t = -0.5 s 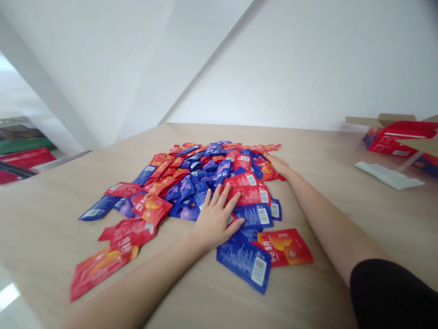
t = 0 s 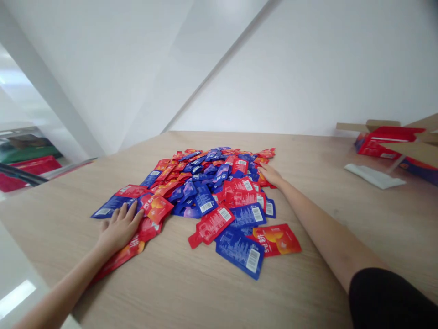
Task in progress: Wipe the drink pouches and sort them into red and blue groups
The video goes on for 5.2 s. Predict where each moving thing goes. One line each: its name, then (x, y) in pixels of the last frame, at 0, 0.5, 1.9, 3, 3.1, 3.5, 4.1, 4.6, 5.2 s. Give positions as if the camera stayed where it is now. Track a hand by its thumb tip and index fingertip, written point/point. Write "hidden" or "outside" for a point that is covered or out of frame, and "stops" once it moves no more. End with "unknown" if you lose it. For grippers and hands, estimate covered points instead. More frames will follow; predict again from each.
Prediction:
red drink pouch: (267, 154) (271, 161) (304, 183) (340, 195) (333, 197) (337, 203) stops
red drink pouch: (276, 239) (276, 239) (276, 239) (289, 232) (289, 234) (314, 252) (377, 196) (361, 203) (394, 214)
blue drink pouch: (240, 251) (240, 251) (240, 251) (240, 251) (240, 251) (240, 251) (240, 251) (240, 257) (272, 256)
right hand: (257, 168)/(259, 164) (264, 164)/(266, 162) (302, 186)/(308, 176) (330, 205)/(326, 193) (322, 206)/(317, 194) (326, 224)/(312, 222) (388, 200)/(377, 198) (376, 212)/(367, 207) (340, 277)/(316, 255)

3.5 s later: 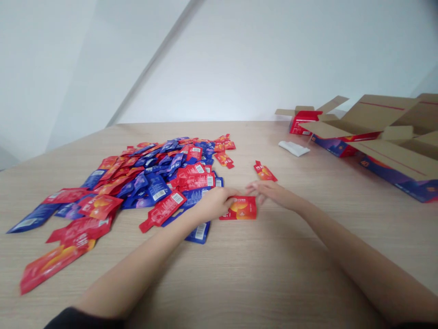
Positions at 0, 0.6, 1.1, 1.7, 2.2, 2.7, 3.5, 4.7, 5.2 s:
red drink pouch: (265, 172) (265, 172) (265, 172) (265, 172) (265, 172) (265, 172) (245, 176) (246, 166) (274, 182)
red drink pouch: (240, 208) (289, 163) (282, 170) (283, 171) (283, 171) (283, 171) (283, 171) (330, 167) (350, 168)
blue drink pouch: (198, 233) (198, 233) (197, 232) (218, 222) (238, 233) (263, 161) (252, 172) (256, 171) (289, 192)
left hand: (232, 200)/(243, 200) (225, 208)/(227, 192) (195, 242)/(202, 216) (216, 221)/(219, 220) (244, 216)/(246, 225) (237, 212)/(243, 216) (243, 218)/(245, 222) (258, 176)/(256, 168) (290, 198)/(288, 188)
right hand: (252, 188)/(247, 189) (295, 165)/(291, 165) (291, 174)/(287, 172) (248, 218)/(232, 208) (267, 229)/(248, 230) (275, 170)/(263, 164) (253, 181)/(250, 173) (332, 174)/(331, 166) (350, 173)/(356, 165)

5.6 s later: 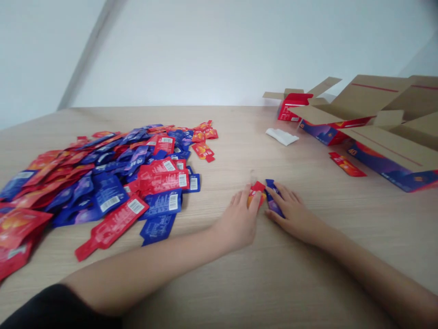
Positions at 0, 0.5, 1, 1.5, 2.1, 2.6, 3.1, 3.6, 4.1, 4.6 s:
red drink pouch: (257, 194) (207, 213) (152, 197) (181, 173) (326, 164) (316, 161) (322, 158) (329, 161) stops
blue drink pouch: (274, 198) (270, 185) hidden hidden (221, 176) stops
white wet wipe: (282, 136) (282, 136) (282, 136) (282, 136) (282, 136) (282, 136) (282, 136) (282, 136) (274, 133) (296, 130)
left hand: (252, 225)/(260, 194) (191, 217)/(212, 202) (146, 223)/(170, 188) (172, 202)/(186, 169) (270, 222)/(268, 200) (269, 220)/(269, 200) (267, 222)/(269, 202) (266, 223)/(270, 202) (255, 222)/(267, 205) (260, 224)/(268, 204)
right hand: (270, 206)/(268, 186) (277, 193)/(264, 187) (155, 176)/(150, 159) (194, 173)/(183, 178) (326, 157)/(322, 158) (311, 166)/(310, 158) (314, 164)/(327, 151) (285, 150)/(288, 135) (279, 135)/(283, 133) (295, 144)/(306, 136)

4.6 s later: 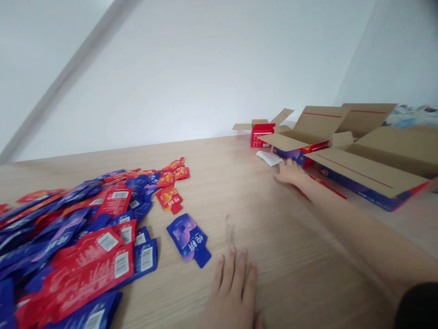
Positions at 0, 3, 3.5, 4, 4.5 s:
red drink pouch: (310, 190) (310, 190) (310, 190) (260, 170) (267, 163)
red drink pouch: (330, 188) hidden (246, 177) (274, 168) (281, 162)
white wet wipe: (270, 158) (230, 144) stops
left hand: (251, 305)/(257, 267) (252, 282)/(257, 270) (254, 310)/(259, 269) (252, 321)/(260, 268) (242, 303)/(259, 269)

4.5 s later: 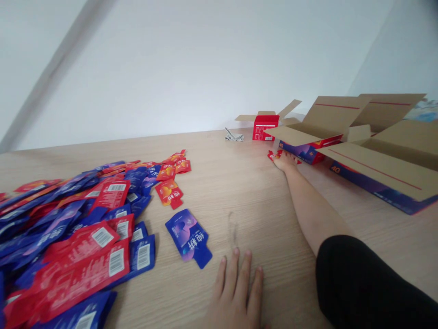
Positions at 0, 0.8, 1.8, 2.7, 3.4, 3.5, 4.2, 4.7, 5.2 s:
blue drink pouch: (188, 237) (189, 259) (194, 305) (198, 301) stops
red drink pouch: (169, 193) (169, 193) (247, 203) (260, 163) (262, 160) (261, 160) (266, 164) stops
red drink pouch: (182, 166) (182, 166) (182, 166) (182, 166) (182, 166) (182, 166) (180, 167) (229, 167) (253, 164)
left hand: (243, 303)/(262, 270) (204, 294)/(201, 250) outside/(216, 291) outside/(219, 286) outside/(219, 287) outside/(220, 286) outside/(220, 287) outside/(218, 290) outside/(218, 291)
right hand: (275, 155)/(283, 153) (204, 190)/(198, 186) (247, 204)/(240, 190) (257, 166)/(257, 164) (256, 162)/(260, 157) (253, 161)/(256, 156) (174, 175)/(177, 168) (224, 176)/(226, 168) (248, 172)/(251, 166)

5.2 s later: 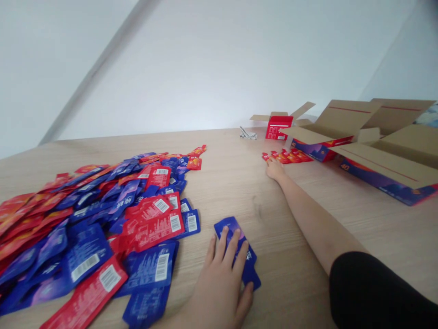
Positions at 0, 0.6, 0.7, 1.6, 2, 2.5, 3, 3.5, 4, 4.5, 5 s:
red drink pouch: (194, 164) (194, 164) (194, 164) (258, 163) stops
red drink pouch: (149, 208) (149, 208) (149, 208) (149, 208) (149, 208) (149, 208) (149, 208) (179, 195) (217, 200) (232, 178) (244, 163)
left hand: (245, 287)/(251, 245) (249, 293)/(250, 246) (249, 293)/(250, 245) (246, 288)/(251, 245) (247, 287)/(251, 245) (248, 290)/(251, 246) (259, 290)/(250, 246) (259, 291)/(251, 247) (259, 289)/(251, 247) (259, 288)/(251, 246) (251, 294)/(252, 246)
right hand: (263, 166)/(265, 161) (234, 167)/(228, 158) (213, 168)/(207, 156) (253, 168)/(254, 165) (253, 167)/(255, 163) (259, 161)/(254, 156) (169, 207)/(175, 197) (194, 179)/(196, 181) (217, 213)/(220, 202) (229, 181)/(232, 174) (238, 166)/(239, 161)

